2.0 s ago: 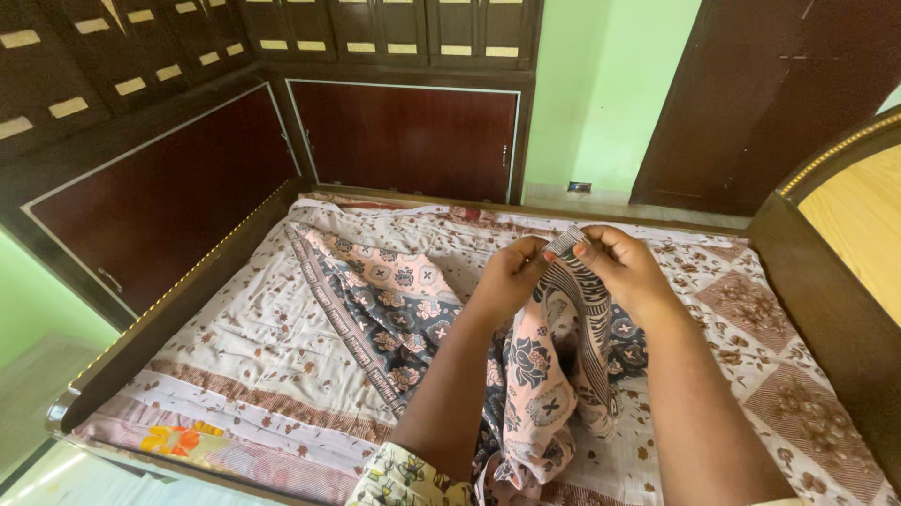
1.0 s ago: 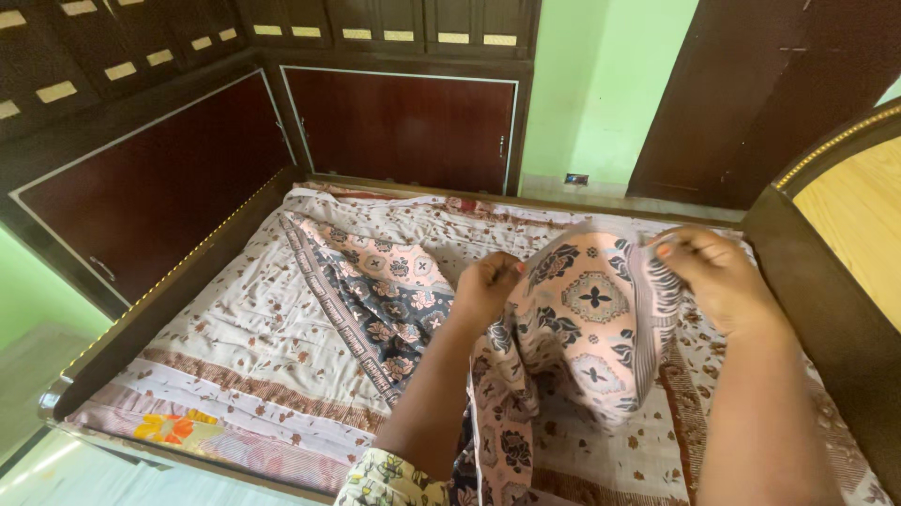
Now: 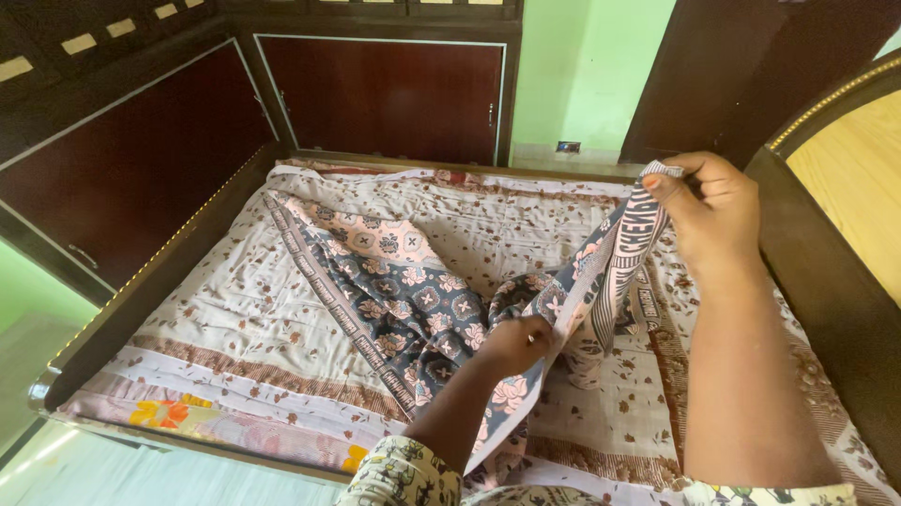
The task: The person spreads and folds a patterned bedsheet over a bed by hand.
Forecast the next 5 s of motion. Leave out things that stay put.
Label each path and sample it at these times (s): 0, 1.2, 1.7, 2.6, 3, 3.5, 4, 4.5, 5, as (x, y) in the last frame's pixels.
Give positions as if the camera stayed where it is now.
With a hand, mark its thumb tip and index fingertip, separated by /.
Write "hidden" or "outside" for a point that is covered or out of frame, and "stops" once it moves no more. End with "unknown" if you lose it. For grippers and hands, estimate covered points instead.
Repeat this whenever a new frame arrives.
pink and dark grey floral bedsheet: (465, 323) (495, 318) (479, 333) (491, 345) (470, 311) (434, 316) (436, 312) (492, 330) (423, 312)
left hand: (552, 342)/(552, 334) (439, 263)/(448, 244) (511, 261)/(504, 262) (518, 295)/(511, 278) (433, 292)/(429, 291) (535, 313)/(533, 288) (517, 318)/(500, 276) (487, 306)/(489, 305) (521, 285)/(522, 277)
right hand: (650, 180)/(658, 172) (767, 222)/(774, 217) (584, 271)/(579, 263) (573, 252)/(572, 244) (700, 190)/(709, 177) (601, 253)/(595, 245) (678, 222)/(673, 217) (751, 202)/(747, 197) (538, 294)/(531, 288)

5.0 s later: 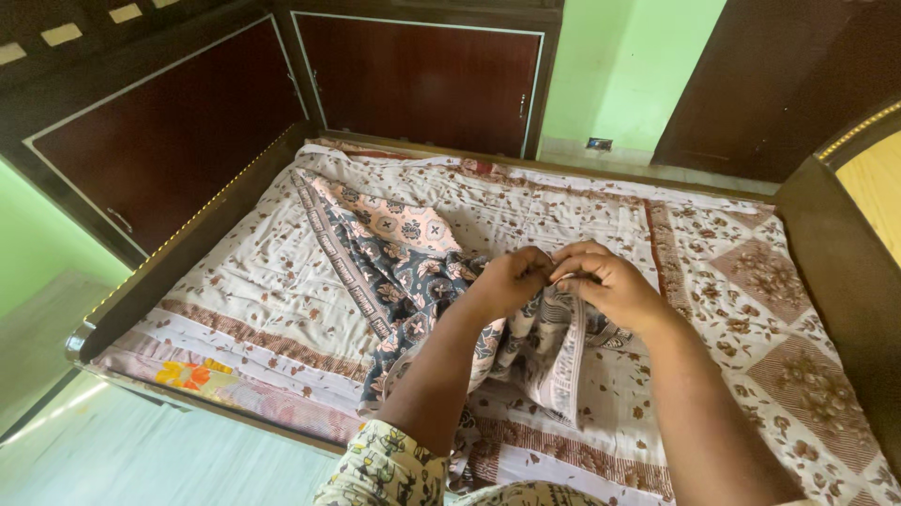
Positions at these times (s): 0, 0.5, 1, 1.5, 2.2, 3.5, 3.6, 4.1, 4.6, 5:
pink and dark grey floral bedsheet: (443, 295) (437, 296) (488, 307) (438, 292) (480, 298) (440, 292) (453, 291) (500, 282) (506, 318) (503, 333)
left hand: (545, 276)/(546, 268) (537, 291)/(534, 281) (485, 308)/(483, 301) (531, 273)/(525, 263) (464, 314)/(461, 289) (519, 289)/(513, 262) (534, 327)/(510, 286) (465, 325)/(466, 322) (491, 254)/(494, 248) (525, 256)/(528, 254)
right hand: (562, 287)/(555, 280) (571, 274)/(561, 267) (654, 236)/(649, 228) (548, 296)/(540, 271) (588, 256)/(581, 245) (578, 261)/(567, 245) (577, 254)/(567, 239) (694, 183)/(697, 167) (617, 259)/(600, 242) (542, 283)/(532, 248)

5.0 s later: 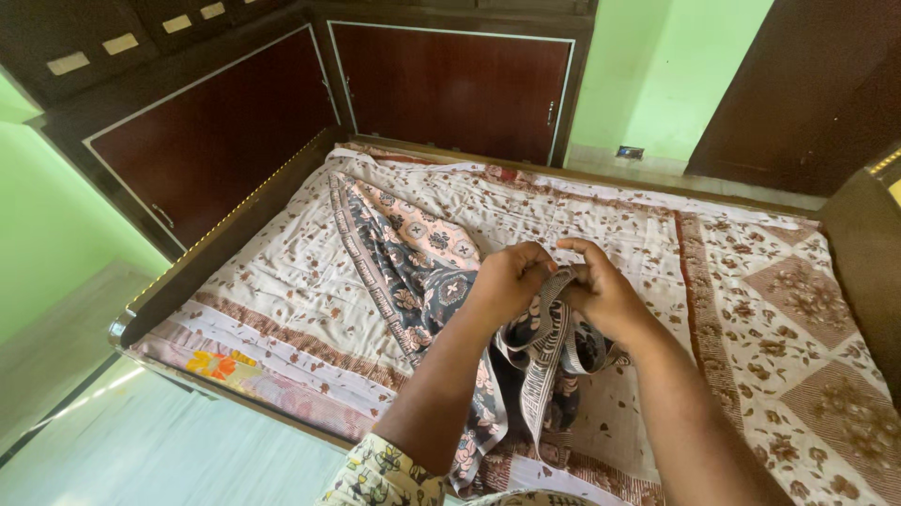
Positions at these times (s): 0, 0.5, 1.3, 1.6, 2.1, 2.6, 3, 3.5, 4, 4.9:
pink and dark grey floral bedsheet: (521, 344) (464, 291) (540, 302) (547, 307) (507, 340) (516, 326) (532, 298) (552, 309) (526, 334) (551, 316)
left hand: (546, 269)/(549, 267) (535, 305)/(531, 294) (465, 282)/(472, 281) (468, 228)/(472, 229) (523, 264)/(524, 262) (501, 287)/(490, 257) (495, 287)/(491, 263) (471, 244)/(477, 245) (543, 244)/(536, 236) (470, 284)/(478, 262)
right hand: (563, 296)/(554, 260) (593, 261)/(577, 240) (740, 202)/(742, 181) (702, 231)/(694, 205) (546, 284)/(533, 252) (565, 256)/(552, 233) (647, 204)/(642, 182) (688, 231)/(683, 204) (578, 271)/(560, 234) (626, 248)/(616, 224)

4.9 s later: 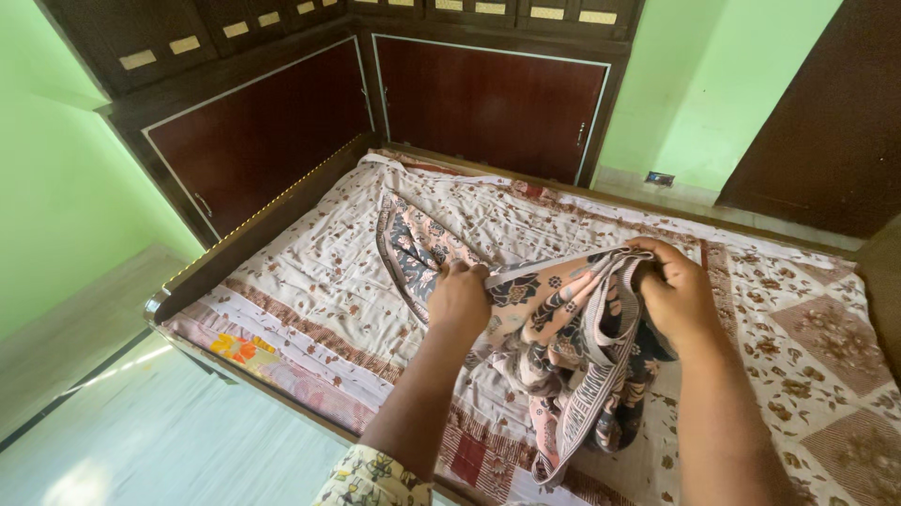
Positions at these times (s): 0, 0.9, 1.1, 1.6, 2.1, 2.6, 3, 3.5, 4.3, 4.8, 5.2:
pink and dark grey floral bedsheet: (556, 330) (629, 320) (751, 339) (818, 417) (592, 326) (518, 330) (532, 347) (561, 368) (593, 381) (599, 382) (606, 390)
left hand: (479, 292)/(488, 272) (690, 366)/(668, 317) (833, 366)/(808, 318) (861, 354)/(870, 331) (577, 300)/(583, 299) (484, 310)/(482, 312) (490, 299)/(483, 295) (519, 310)/(507, 299) (530, 314)/(527, 307) (537, 304)/(539, 291) (550, 308)/(549, 298)
right hand: (635, 270)/(626, 246) (799, 298)/(792, 264) outside (853, 206)/(843, 190) (584, 228)/(581, 215) (509, 270)/(506, 264) (499, 299)/(503, 293) (527, 303)/(524, 297) (546, 316)/(542, 310) (548, 318)/(547, 308) (562, 311)/(564, 305)

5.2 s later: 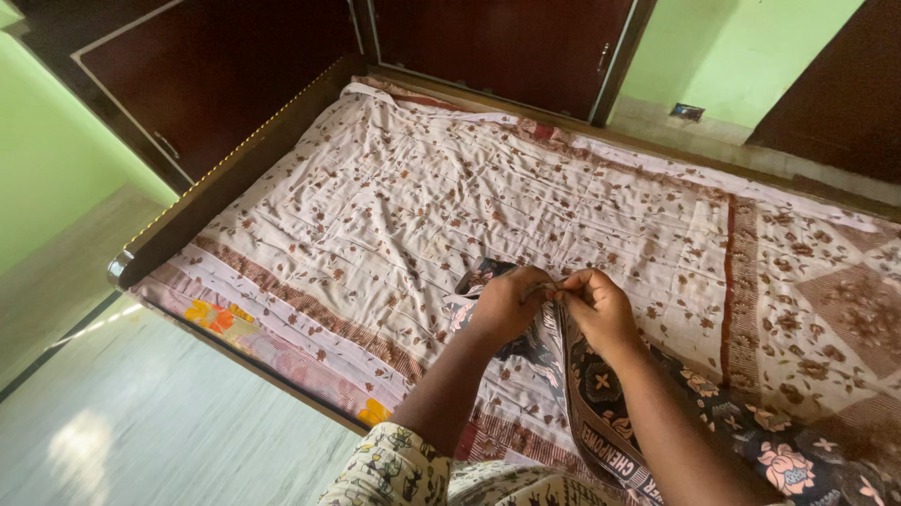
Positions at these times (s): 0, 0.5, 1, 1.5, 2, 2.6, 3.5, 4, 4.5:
pink and dark grey floral bedsheet: (605, 394) (677, 414) (679, 411) (630, 349) (631, 341) (636, 386) (695, 363) (717, 401) (686, 406)
left hand: (547, 295)/(547, 282) (549, 284)/(555, 270) (540, 253)/(542, 241) (480, 200)/(482, 190) (474, 193)/(476, 177) (582, 253)/(573, 234) (457, 353)/(445, 346) (500, 370)/(476, 365) (443, 306)/(441, 308)
right hand: (561, 295)/(564, 287) (562, 331)/(569, 319) (581, 365)/(591, 370) (678, 321)/(670, 312) (727, 299)/(719, 279) (597, 284)/(606, 237) (876, 228)/(878, 217) unknown

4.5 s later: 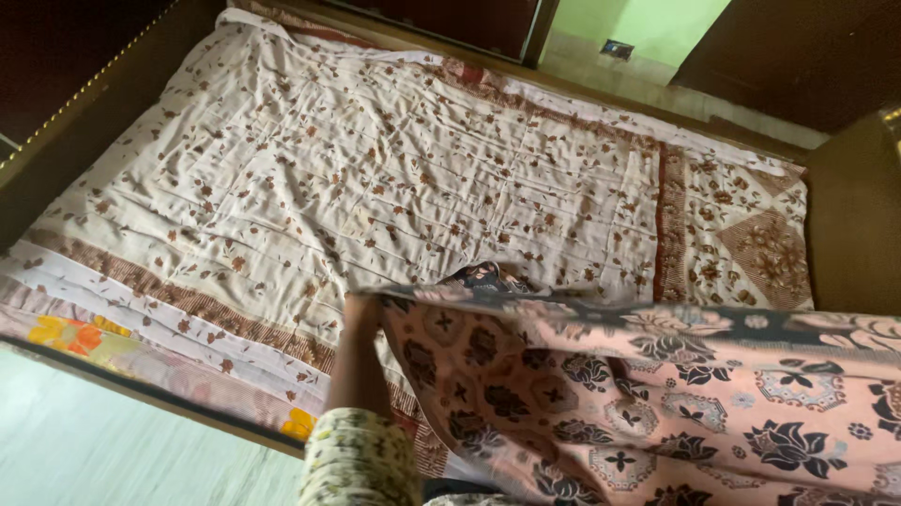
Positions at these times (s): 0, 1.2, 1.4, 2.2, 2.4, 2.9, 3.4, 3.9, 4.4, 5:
pink and dark grey floral bedsheet: (641, 394) (568, 427) (570, 421) (557, 410) (560, 407) (575, 393) (568, 383) (579, 421) (577, 413) (572, 395)
left hand: (370, 285)/(369, 286) (543, 294)/(542, 273) (522, 288)/(527, 267) (509, 245)/(518, 225) (474, 227)/(488, 200) (390, 235)/(395, 219) (427, 261)/(466, 259) (596, 368)/(596, 325) (551, 297)/(549, 271) (551, 287)/(547, 259)
right hand: (873, 231)/(875, 222) (570, 290)/(584, 277) (555, 304)/(567, 286) (550, 333)/(548, 308) (561, 335)/(563, 321) (651, 313)/(644, 293) (637, 309)/(627, 289) (589, 335)/(578, 321) (581, 340)/(592, 328) (580, 370)/(602, 378)

